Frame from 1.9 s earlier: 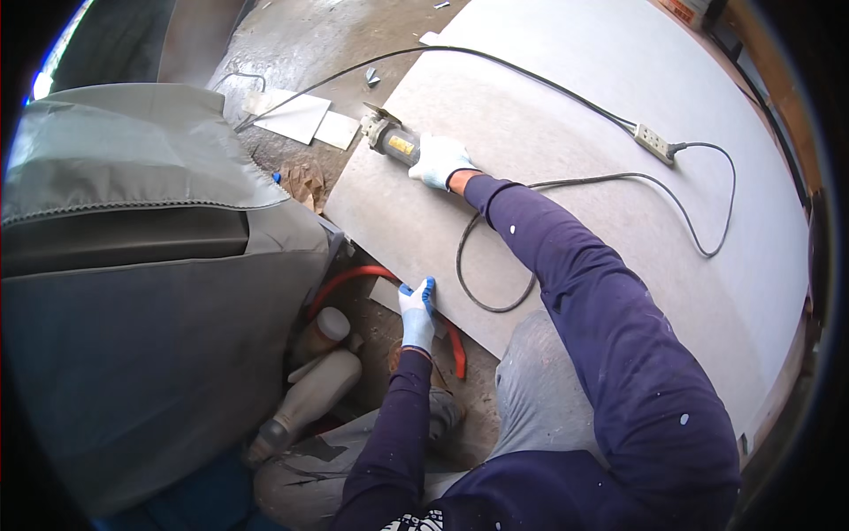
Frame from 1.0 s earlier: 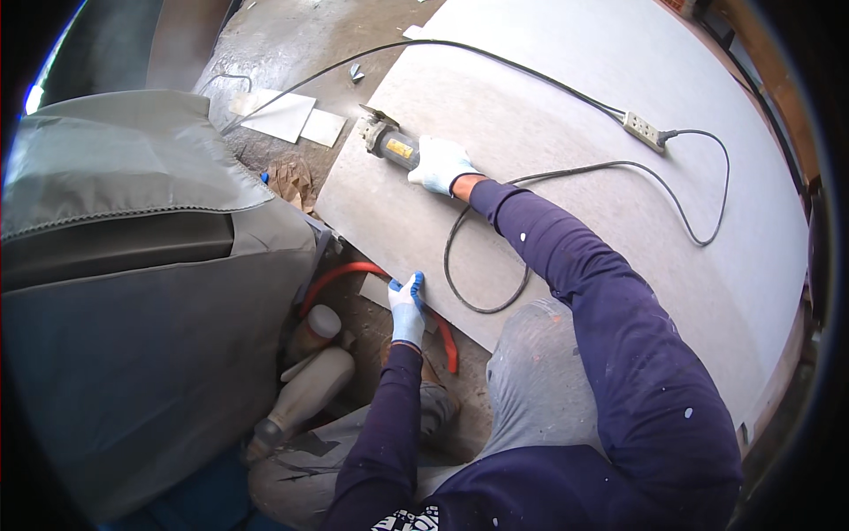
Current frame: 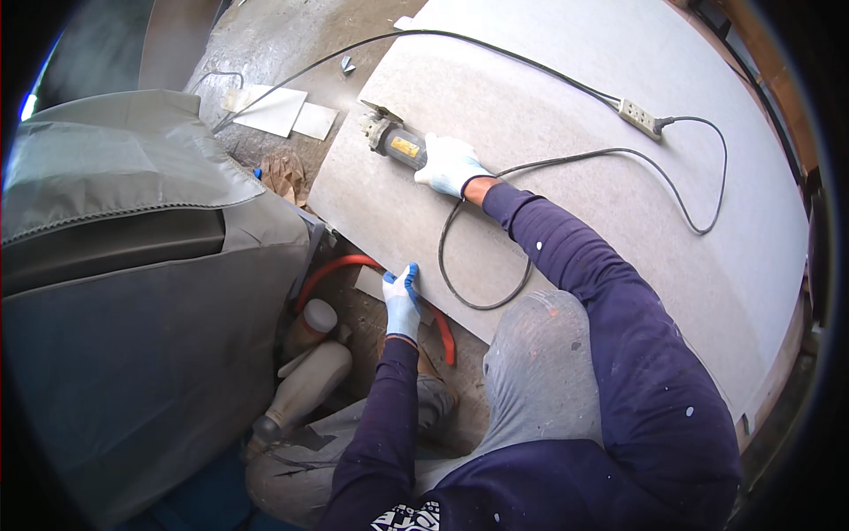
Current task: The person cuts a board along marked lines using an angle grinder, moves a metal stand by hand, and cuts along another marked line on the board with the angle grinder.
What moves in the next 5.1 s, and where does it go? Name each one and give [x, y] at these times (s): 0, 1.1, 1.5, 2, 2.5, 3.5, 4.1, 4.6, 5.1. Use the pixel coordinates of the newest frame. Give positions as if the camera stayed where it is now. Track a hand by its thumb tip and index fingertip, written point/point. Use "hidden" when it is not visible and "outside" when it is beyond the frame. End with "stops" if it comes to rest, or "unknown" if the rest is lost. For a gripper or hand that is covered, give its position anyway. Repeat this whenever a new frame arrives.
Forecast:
angle grinder: [399, 143] [412, 150] [417, 152] [424, 158] [432, 164] [446, 177] [456, 183] [461, 191] [470, 199]
right hand: [421, 173]/[431, 149] [433, 181]/[444, 157] [439, 185]/[451, 160] [444, 191]/[457, 164] [453, 196]/[465, 169] [470, 209]/[480, 182] [479, 217]/[490, 190] [486, 225]/[494, 196] [492, 231]/[503, 205]

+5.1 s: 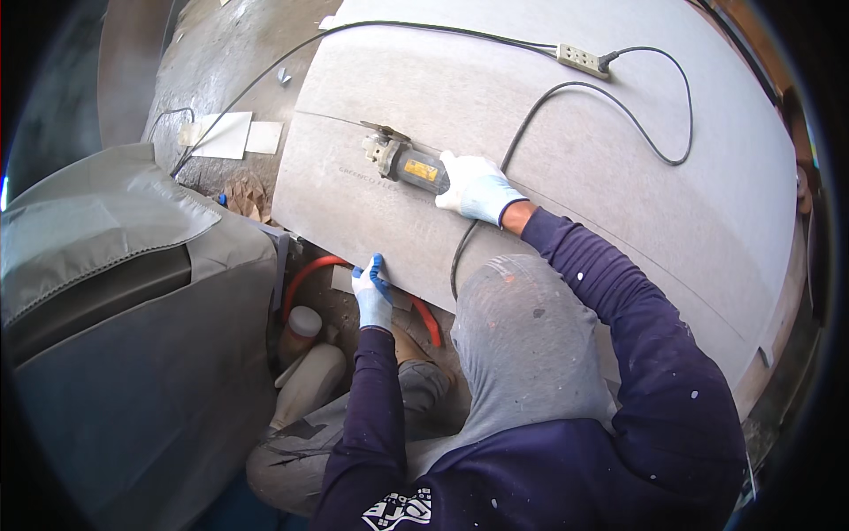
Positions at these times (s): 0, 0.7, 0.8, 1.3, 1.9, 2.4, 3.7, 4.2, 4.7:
angle grinder: [415, 167] [424, 174] [425, 175] [435, 182] [448, 190] [453, 193] hidden [484, 208] [493, 214]
left hand: [377, 255]/[370, 257] [374, 258]/[367, 261] [374, 258]/[366, 261] [372, 262]/[365, 267] [368, 264]/[360, 268] stops
right hand: [444, 195]/[452, 166] [454, 203]/[460, 173] [454, 203]/[460, 174] [465, 212]/[470, 177] [477, 216]/[481, 185] [485, 222]/[489, 191] unknown

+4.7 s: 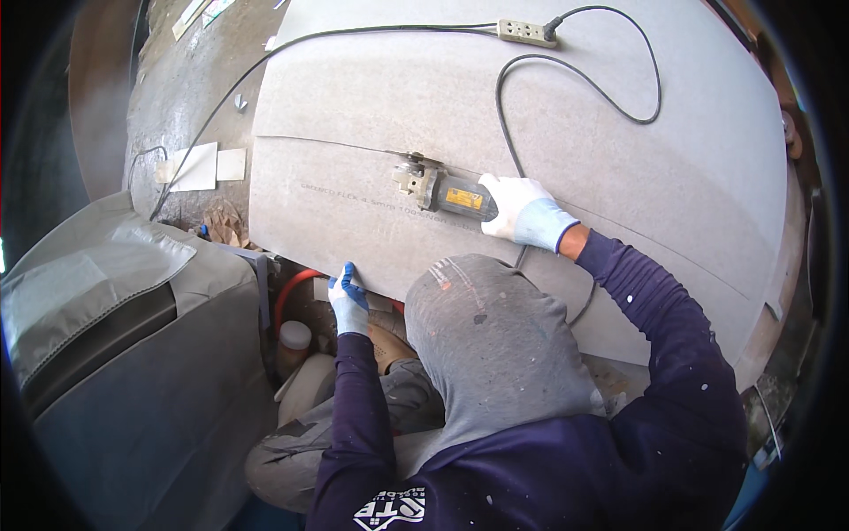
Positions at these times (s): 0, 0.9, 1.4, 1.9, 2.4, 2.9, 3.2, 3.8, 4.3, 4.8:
angle grinder: [455, 195] [477, 200] [455, 197] [379, 163] [245, 381] [243, 443] [304, 441] [699, 353] [687, 240] [562, 178]
black grinder power cord: [499, 89] [499, 89] [499, 89] [499, 89] [499, 89] [499, 89] [499, 89] [499, 89] [518, 213] [751, 208]
left hand: [348, 263]/[342, 266] [348, 264]/[343, 265] [347, 263]/[343, 264] [348, 268]/[352, 268] [427, 375]/[433, 358] [442, 387]/[448, 367] [442, 362]/[446, 341] [530, 310]/[510, 295] [534, 256]/[509, 247] [654, 272]/[645, 260]
right hand: [490, 220]/[489, 186] [510, 223]/[509, 192] [492, 225]/[488, 187] [408, 231]/[429, 171] [304, 466]/[338, 406] [298, 520]/[332, 464] [348, 514]/[385, 461] [675, 423]/[695, 384] [687, 307]/[700, 271] [595, 225]/[597, 183]

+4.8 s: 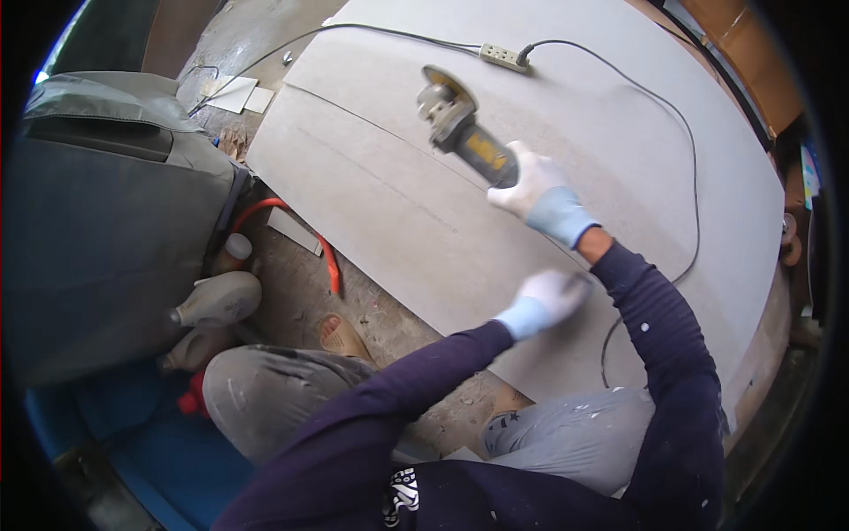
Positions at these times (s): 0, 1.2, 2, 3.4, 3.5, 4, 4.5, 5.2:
angle grinder: [474, 141] [400, 164] [406, 166] [419, 170] [423, 171] [428, 173] [433, 174] [440, 175]
black grinder power cord: [695, 226] [720, 238] stops
left hand: [576, 286]/[570, 278] [378, 267]/[370, 259] [369, 265]/[374, 271] [359, 266]/[364, 272] stops
right hand: [497, 188]/[511, 159] [425, 195]/[434, 170] [429, 196]/[437, 174] [449, 203]/[456, 181] [452, 203]/[459, 182] [459, 206]/[466, 183] [458, 209]/[469, 183] [470, 211]/[479, 186]

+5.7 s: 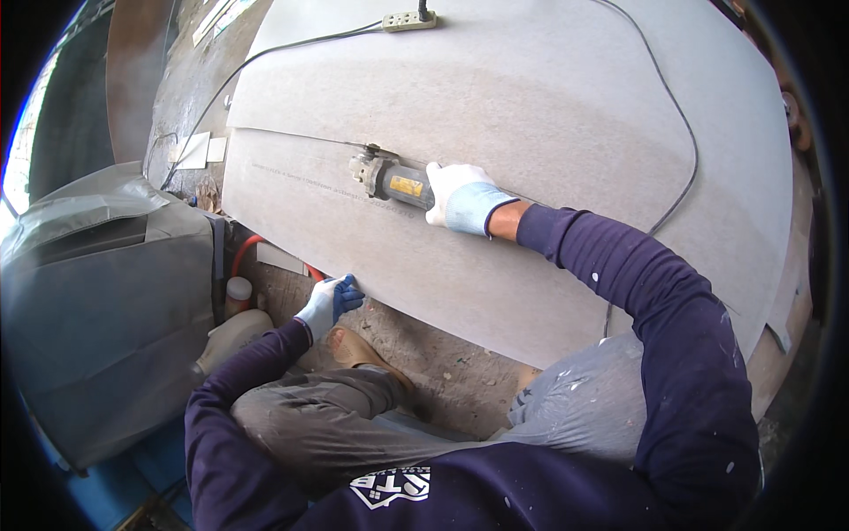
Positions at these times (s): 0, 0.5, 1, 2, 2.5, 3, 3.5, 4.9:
angle grinder: [399, 183] [403, 183] [407, 183] [419, 182] [429, 183] [437, 183] [444, 183] [464, 184]
right hand: [434, 209]/[439, 177] [440, 209]/[445, 180] [447, 209]/[452, 180] [460, 212]/[466, 178] [469, 213]/[473, 179] [477, 214]/[482, 179] [484, 215]/[489, 182] [510, 216]/[514, 183]

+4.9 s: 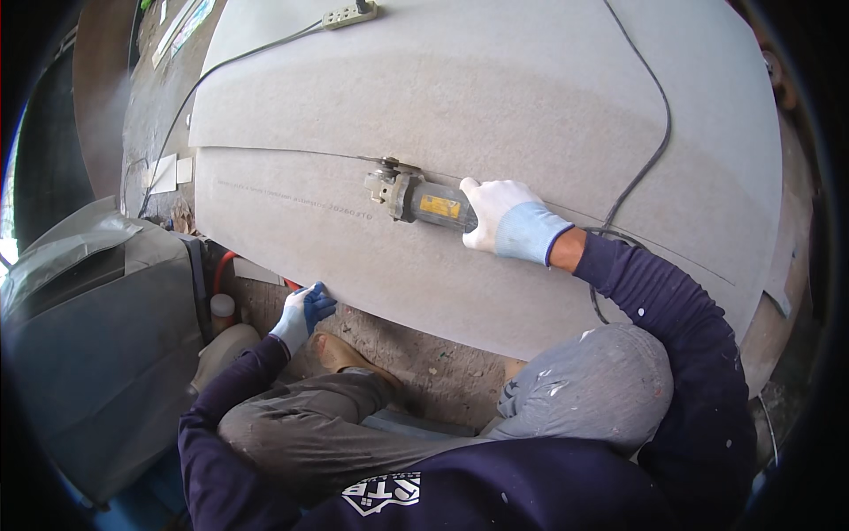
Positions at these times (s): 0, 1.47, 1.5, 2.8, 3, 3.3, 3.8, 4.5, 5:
angle grinder: [431, 203] [452, 196] [453, 196] [458, 186] [463, 186] [465, 186] [470, 185] stops
left hand: [315, 283]/[321, 289] [309, 276]/[315, 281] [309, 276]/[315, 281] [304, 274]/[308, 279] [304, 269]/[311, 270] [300, 266]/[308, 267] [298, 264]/[306, 264] [295, 261]/[300, 264] [292, 260]/[297, 263]
right hand: [478, 232]/[481, 198] [500, 224]/[500, 186] [502, 224]/[502, 187] [504, 221]/[504, 183] [509, 219]/[512, 183] [514, 216]/[517, 183] stops

